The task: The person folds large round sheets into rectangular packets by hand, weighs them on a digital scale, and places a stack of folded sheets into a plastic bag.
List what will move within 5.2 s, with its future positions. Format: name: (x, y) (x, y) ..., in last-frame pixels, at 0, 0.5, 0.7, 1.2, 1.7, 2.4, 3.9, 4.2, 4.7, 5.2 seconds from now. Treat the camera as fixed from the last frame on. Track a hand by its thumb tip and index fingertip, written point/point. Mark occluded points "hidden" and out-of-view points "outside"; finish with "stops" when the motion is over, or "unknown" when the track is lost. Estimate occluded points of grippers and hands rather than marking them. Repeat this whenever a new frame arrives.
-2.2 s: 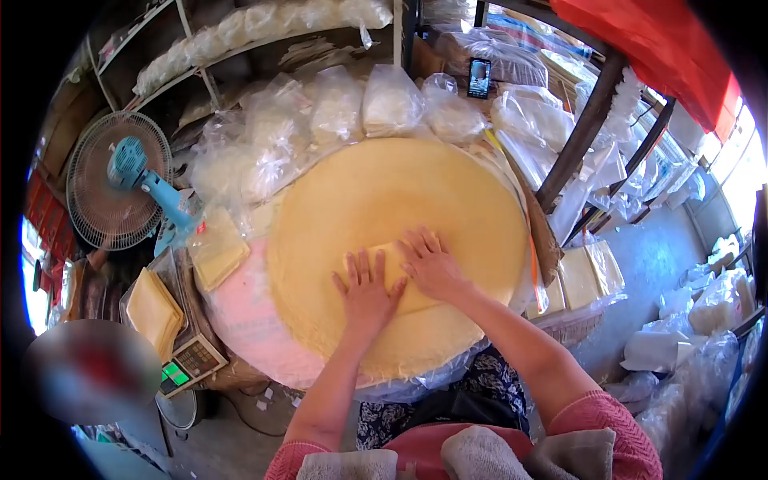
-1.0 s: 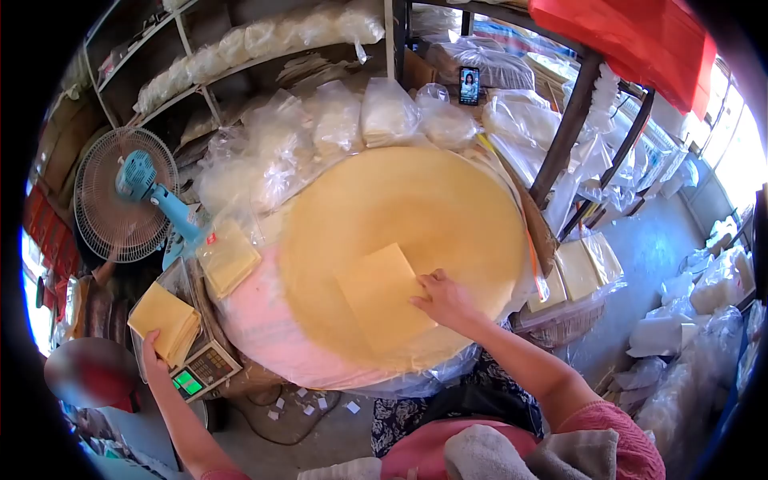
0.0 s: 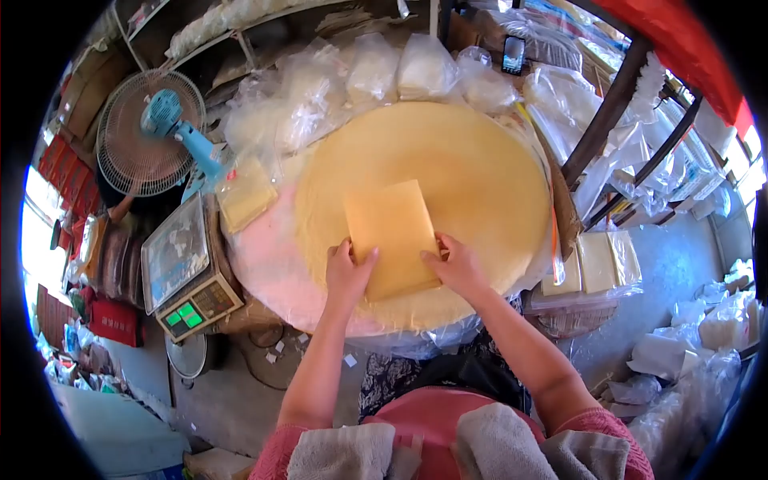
stack of folded yellow sheets: (391, 238) (396, 238) (400, 246) (396, 252) (333, 242) (176, 250) stops
left hand: (377, 252)/(358, 243) (376, 253)/(365, 250) (376, 266)/(359, 253) (372, 287)/(373, 263) (324, 292)/(311, 257) (172, 294)/(169, 281) (434, 274)/(427, 243) (438, 267)/(432, 236) (435, 267)/(430, 238) unknown
right hand: (422, 253)/(431, 244) (420, 242)/(421, 247) (423, 243)/(415, 249) (422, 258)/(412, 264) (407, 260)/(403, 251) (490, 261)/(483, 254) unknown

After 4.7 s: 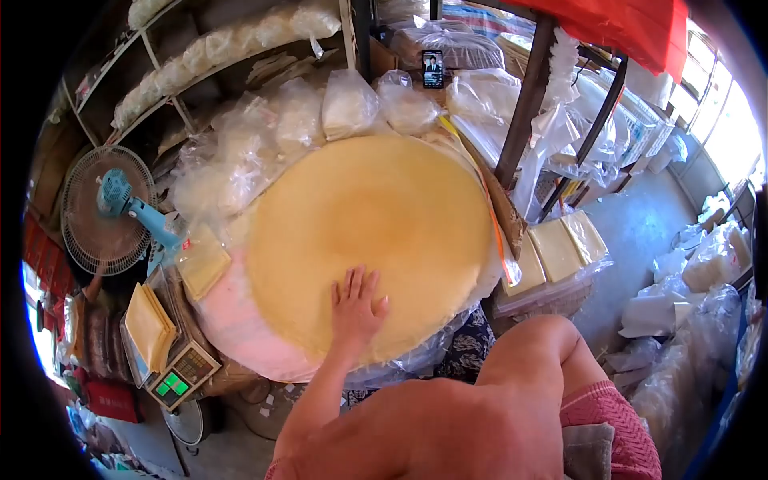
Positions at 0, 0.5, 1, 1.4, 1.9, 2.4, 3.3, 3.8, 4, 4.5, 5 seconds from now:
large thin yellow sheet: (370, 246) (370, 246) (370, 246) (370, 246) (366, 252) (365, 247) (367, 247) (367, 244) (367, 235) (370, 227) (372, 222)
right hand: outside outside outside (367, 339)/(365, 338) (382, 338)/(384, 331) (381, 316)/(385, 315) (373, 290)/(378, 291) (336, 317)/(339, 312) (358, 247)/(361, 255) (318, 279)/(324, 275) (329, 238)/(342, 242)

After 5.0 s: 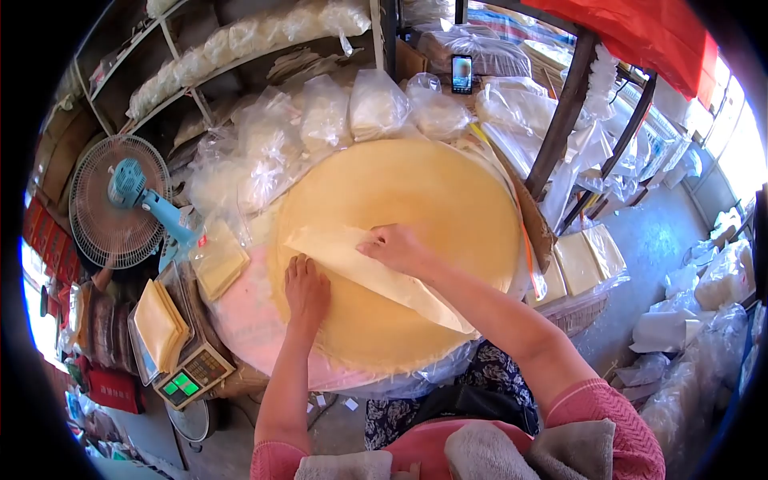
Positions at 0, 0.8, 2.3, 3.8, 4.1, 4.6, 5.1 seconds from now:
large thin yellow sheet: (400, 228) (415, 227) (425, 190) (382, 257) (390, 274) (393, 248) (402, 264)
left hand: (322, 275)/(308, 259) (357, 273)/(338, 251) (462, 309)/(450, 282) (240, 265)/(238, 246) (293, 355)/(292, 344) (384, 283)/(375, 258) (378, 296)/(362, 271)
right hand: (363, 245)/(376, 250) (457, 227)/(457, 232) (413, 216)/(398, 192) (541, 243)/(527, 231) (482, 341)/(466, 340) (483, 310)/(484, 310) (477, 243)/(480, 241)

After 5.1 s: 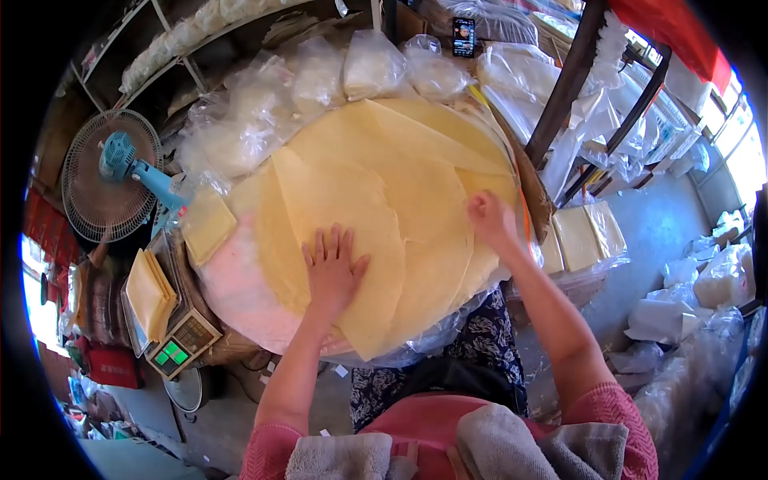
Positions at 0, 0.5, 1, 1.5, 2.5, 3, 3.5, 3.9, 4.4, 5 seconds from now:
large thin yellow sheet: (390, 226) (389, 214) (375, 230) (385, 228) (360, 224) (363, 228) (365, 231) (386, 232) stops
left hand: (363, 259)/(347, 232) (363, 258)/(348, 230) (363, 260)/(347, 232) (378, 266)/(364, 237) (360, 263)/(353, 246) (358, 270)/(356, 249) (347, 314)/(352, 293) (383, 295)/(372, 266) (390, 283)/(371, 253) (332, 174)/(328, 171)
right hand: (470, 206)/(473, 205) (474, 150)/(487, 140) (448, 203)/(464, 204) (473, 215)/(476, 202) (381, 227)/(388, 195) (395, 271)/(390, 241) (435, 264)/(429, 261) (432, 263)/(444, 258) (400, 282)/(393, 248) (403, 155)/(408, 152)

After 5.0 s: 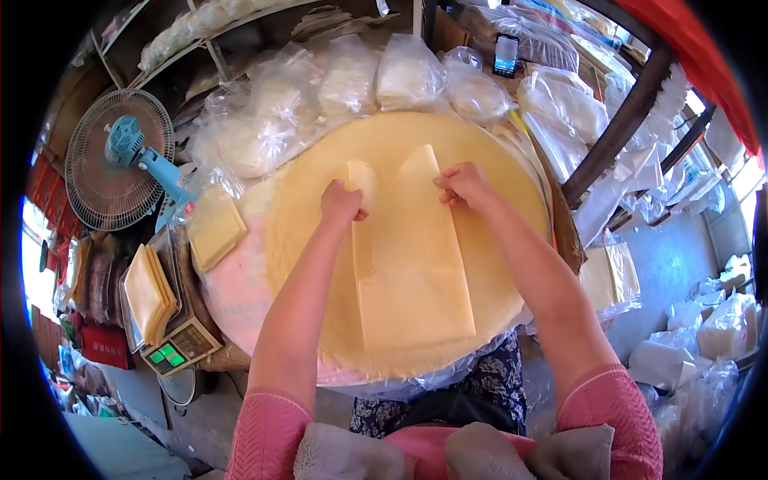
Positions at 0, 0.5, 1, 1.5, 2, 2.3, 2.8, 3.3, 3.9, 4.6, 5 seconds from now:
large thin yellow sheet: (408, 258) (413, 270) (413, 269) (412, 267) (413, 276) (403, 294) (398, 278) (412, 279) (342, 312) (150, 282) (141, 287)
left hand: (358, 194)/(353, 189) (349, 223)/(361, 214) (394, 263)/(390, 237) (403, 351)/(408, 314) (360, 323)/(369, 314) (350, 325)/(342, 325) (356, 289)/(337, 270) (387, 281)/(369, 250) (307, 332)/(295, 313) (131, 303)/(127, 300) (124, 284)/(109, 274)
right hand: (437, 182)/(442, 179) (450, 207)/(442, 202) (420, 250)/(401, 229) (405, 271)/(398, 241) (408, 290)/(395, 263) (462, 276)/(433, 281) (438, 263)/(449, 270) (432, 277)/(434, 247) (443, 276)/(445, 255) (440, 275)/(439, 261) (442, 280)/(440, 260)

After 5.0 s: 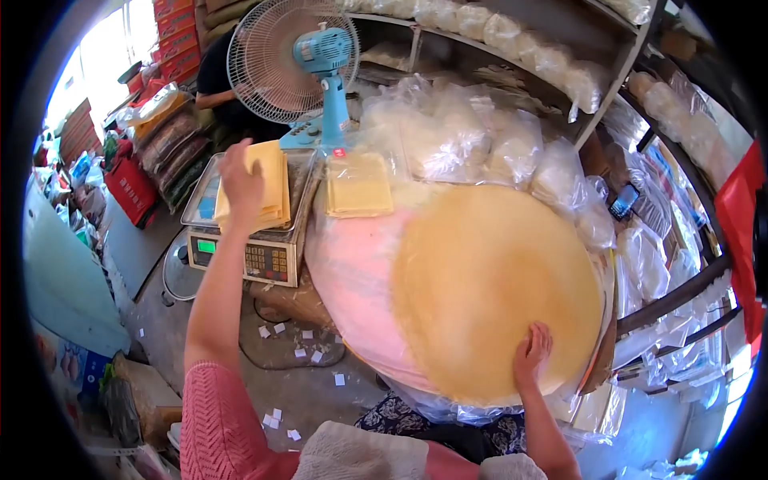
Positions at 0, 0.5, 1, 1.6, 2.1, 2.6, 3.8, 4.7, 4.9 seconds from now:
stack of pale folded sheets: (359, 186) (360, 186) (376, 189) (464, 305) (476, 325) stops
left hand: (255, 164)/(248, 142) (338, 204)/(325, 208) (349, 202)/(349, 192) (444, 338)/(441, 303) (437, 330)/(459, 326) (452, 340)/(460, 325) (455, 352)/(452, 324) stops
right hand: (527, 341)/(533, 327) (530, 340)/(535, 327) (528, 339)/(533, 324) (508, 334)/(491, 315) (454, 380)/(460, 349) (463, 370)/(481, 346) (500, 348)/(516, 330) (509, 339)/(519, 333) (508, 336)/(508, 327)

